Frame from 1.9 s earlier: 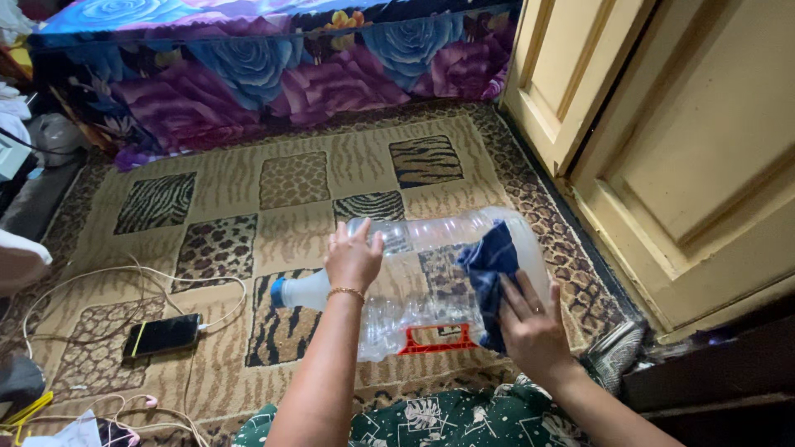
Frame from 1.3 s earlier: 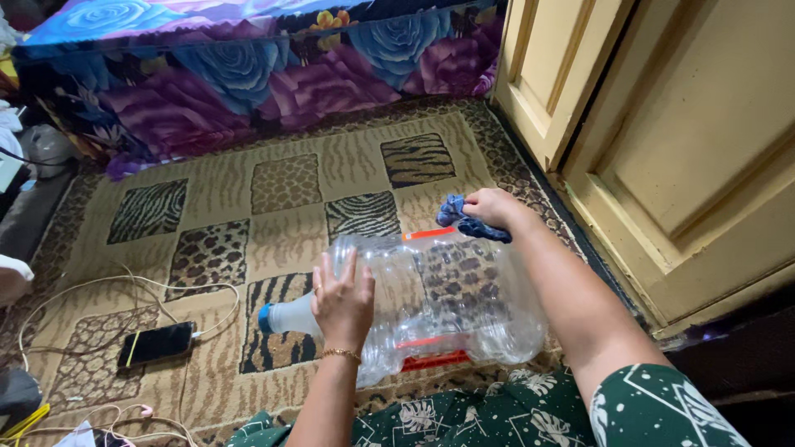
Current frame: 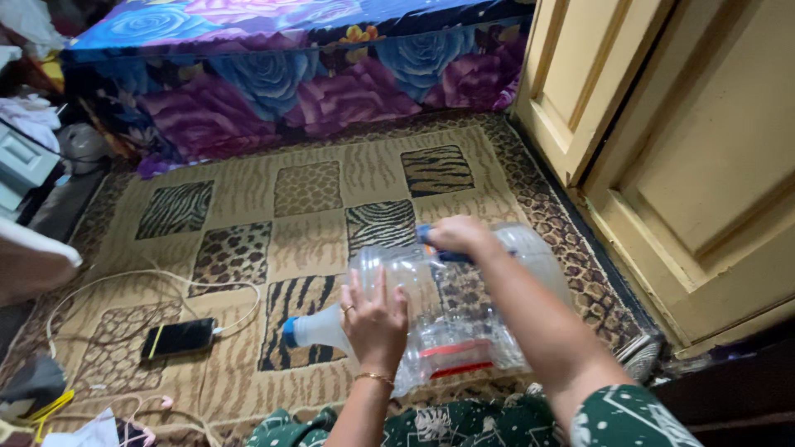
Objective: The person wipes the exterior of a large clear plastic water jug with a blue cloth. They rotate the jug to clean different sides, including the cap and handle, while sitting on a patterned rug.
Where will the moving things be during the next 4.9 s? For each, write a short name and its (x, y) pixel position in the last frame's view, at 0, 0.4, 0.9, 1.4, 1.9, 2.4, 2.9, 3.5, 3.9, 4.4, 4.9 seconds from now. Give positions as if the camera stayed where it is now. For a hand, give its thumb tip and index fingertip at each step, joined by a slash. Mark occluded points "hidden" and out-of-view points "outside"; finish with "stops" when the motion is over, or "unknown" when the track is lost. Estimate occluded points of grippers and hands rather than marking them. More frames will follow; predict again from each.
large clear plastic water jug: (445, 308) (446, 317) (445, 313) (447, 311) (449, 304) (449, 310) (447, 296) stops
blue cloth: (442, 246) (414, 270) (461, 258) (399, 281) (385, 266) (444, 250) (453, 307) (452, 234) (482, 255) (479, 247) (415, 252)
left hand: (398, 290)/(380, 266) (390, 290)/(382, 271) (394, 293)/(385, 270) (368, 272)/(361, 263) (372, 281)/(360, 263) (386, 281)/(371, 262) (388, 257)/(374, 242) (395, 261)/(376, 245) (394, 248)/(378, 236) (395, 252)/(380, 237) (392, 258)/(378, 242)
right hand: (433, 237)/(440, 238) (420, 299)/(419, 276) (454, 252)/(459, 249) (406, 331)/(404, 302) (391, 282)/(392, 263) (436, 239)/(441, 238) (460, 356)/(461, 330) (439, 221)/(448, 224) (483, 279)/(488, 256) (480, 261)/(485, 239) (410, 251)/(414, 241)

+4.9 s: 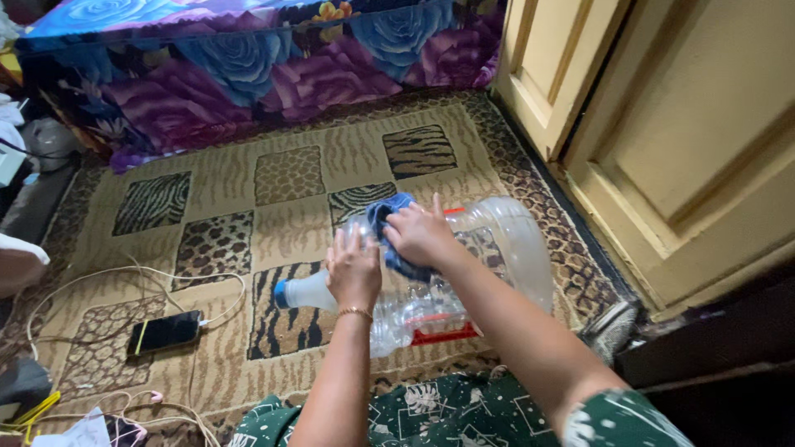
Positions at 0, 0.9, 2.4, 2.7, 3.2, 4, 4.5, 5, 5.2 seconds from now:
large clear plastic water jug: (429, 274) (426, 290) (426, 277) (422, 275) (426, 274) (427, 275) (428, 280) (421, 283) (410, 279)
blue cloth: (395, 233) (480, 212) (411, 230) (396, 245) (459, 224) (386, 259) (438, 220) (381, 247) (367, 253)
left hand: (371, 240)/(357, 225) (370, 270)/(351, 247) (368, 260)/(349, 239) (365, 256)/(350, 236) (371, 247)/(355, 230) (361, 253)/(349, 235) (368, 279)/(350, 257) (357, 284)/(341, 260) (347, 273)/(331, 251)
right hand: (390, 232)/(393, 222) (475, 202)/(473, 197) (398, 215)/(402, 217) (396, 282)/(393, 260) (452, 214)/(454, 203) (387, 289)/(384, 267) (425, 208)/(434, 213) (374, 249)/(378, 235) (366, 269)/(368, 243)

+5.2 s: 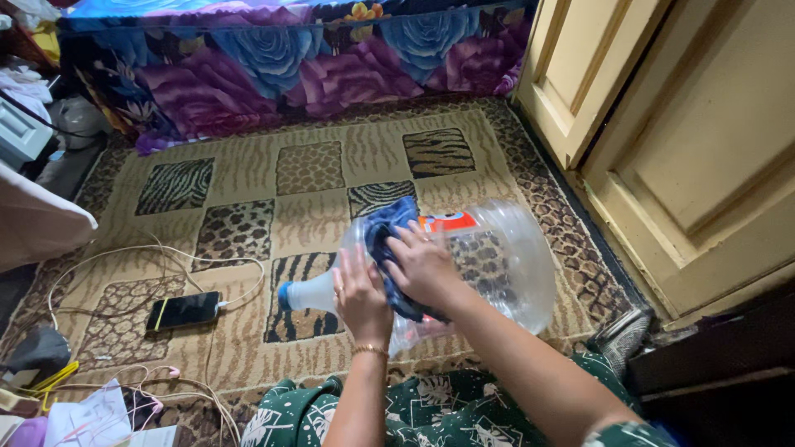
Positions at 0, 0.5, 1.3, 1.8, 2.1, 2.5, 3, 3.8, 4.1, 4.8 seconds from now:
large clear plastic water jug: (432, 276) (429, 262) (426, 254) (425, 257) (430, 258) (427, 254) (436, 272) (433, 259) (437, 274) (438, 265)
blue cloth: (391, 248) (497, 238) (498, 241) (451, 204) (420, 208) (418, 286) (415, 226) (409, 258) (404, 227) (439, 260)
left hand: (372, 266)/(357, 244) (380, 229)/(359, 216) (378, 217)/(363, 205) (377, 225)/(363, 211) (378, 234)/(363, 220) (376, 222)/(363, 209) (388, 276)/(372, 252) (376, 226)/(356, 208) (388, 258)/(367, 238) (390, 240)/(375, 221)
right hand: (390, 264)/(393, 239) (506, 265)/(507, 250) (503, 278)/(503, 266) (449, 203)/(447, 192) (411, 206)/(417, 204) (434, 318)/(426, 299) (403, 218)/(404, 212) (420, 294)/(411, 273) (397, 220)/(397, 216) (443, 297)/(444, 276)

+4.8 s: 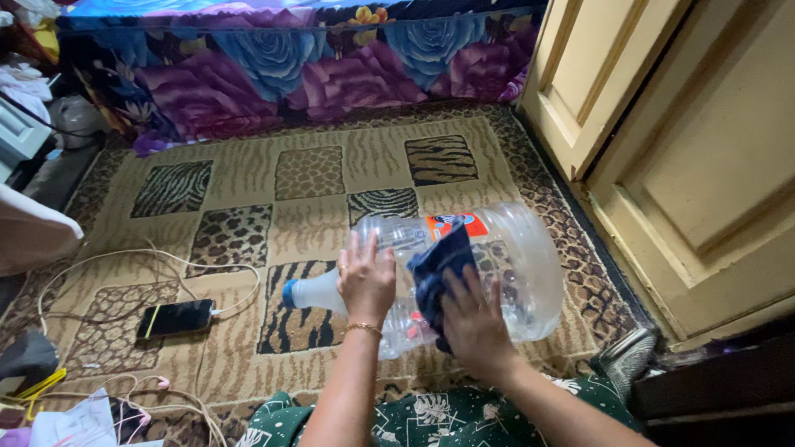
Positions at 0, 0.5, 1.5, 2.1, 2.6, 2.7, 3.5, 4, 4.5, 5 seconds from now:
large clear plastic water jug: (440, 281) (439, 286) (441, 285) (441, 294) (440, 283) (439, 282) (445, 306) (440, 278) (441, 292) (441, 291)
blue cloth: (441, 276) (448, 229) (505, 229) (492, 226) (523, 262) (531, 288) (513, 224) (546, 290) (487, 223) (497, 234)
left hand: (390, 253)/(374, 233) (393, 282)/(375, 256) (391, 287)/(375, 260) (466, 255)/(456, 232) (460, 238)/(449, 220) (459, 237)/(449, 220) (474, 281)/(459, 253) (463, 239)/(452, 220) (470, 257)/(456, 233) (470, 266)/(457, 241)
right hand: (445, 316)/(446, 292) (438, 220)/(441, 216) (503, 216)/(500, 205) (489, 211)/(489, 207) (517, 296)/(524, 273) (526, 333)/(529, 309) (503, 212)/(496, 213) (543, 332)/(541, 301) (487, 223)/(483, 210) (494, 238)/(500, 226)

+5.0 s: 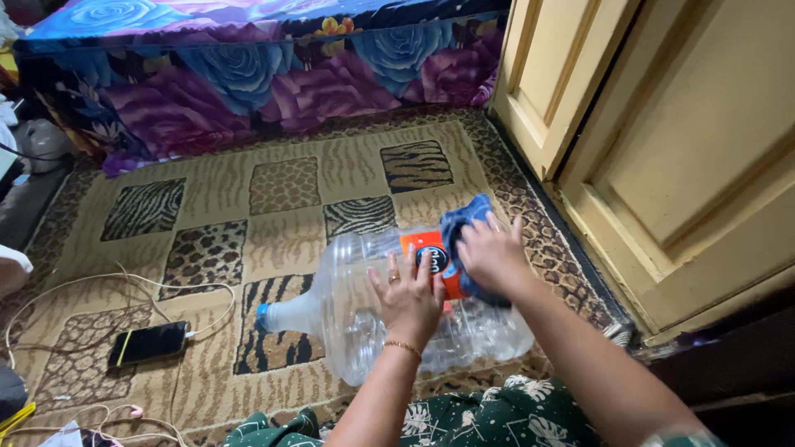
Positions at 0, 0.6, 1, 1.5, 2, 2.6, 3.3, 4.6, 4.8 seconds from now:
large clear plastic water jug: (412, 303) (413, 301) (415, 303) (409, 284) (413, 304) (420, 310) (421, 309) (422, 304) (425, 311)
blue cloth: (466, 243) (457, 259) (438, 236) (488, 299) (482, 228) (460, 292) (413, 251) (378, 245) (350, 260)
left hand: (438, 277)/(426, 252) (436, 276)/(423, 249) (438, 278)/(424, 253) (433, 246)/(422, 226) (440, 279)/(426, 253) (421, 270)/(400, 251) (350, 256)/(339, 249) (411, 258)/(403, 248) (364, 247)/(360, 246)
right hand: (463, 248)/(469, 235) (464, 277)/(462, 257) (436, 222)/(437, 220) (497, 337)/(495, 316) (473, 212)/(473, 206) (466, 330)/(457, 304) (398, 233)/(394, 227) (452, 261)/(451, 243) (436, 276)/(439, 253)

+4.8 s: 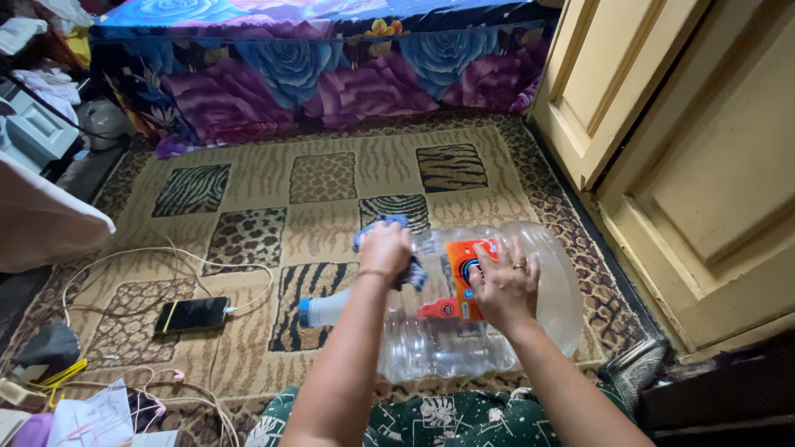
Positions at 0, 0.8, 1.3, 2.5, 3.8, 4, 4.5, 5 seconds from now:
large clear plastic water jug: (460, 303) (471, 301) (475, 302) (478, 309) stops
blue cloth: (389, 248) (385, 259) (399, 273) (414, 245) (416, 250) (414, 254) (492, 282) (463, 247)
left hand: (404, 236)/(398, 235) (378, 237)/(383, 236) (410, 286)/(400, 266) (456, 219)/(440, 230) (411, 271)/(403, 255) (408, 263)/(404, 253) (422, 256)/(405, 242) (423, 259)/(401, 244)
right hand: (474, 269)/(479, 247) (489, 270)/(500, 244) (487, 268)/(497, 243) (492, 294)/(508, 266) (402, 241)/(410, 245) (412, 247)/(412, 245) (499, 319)/(492, 289) (459, 236)/(456, 233)

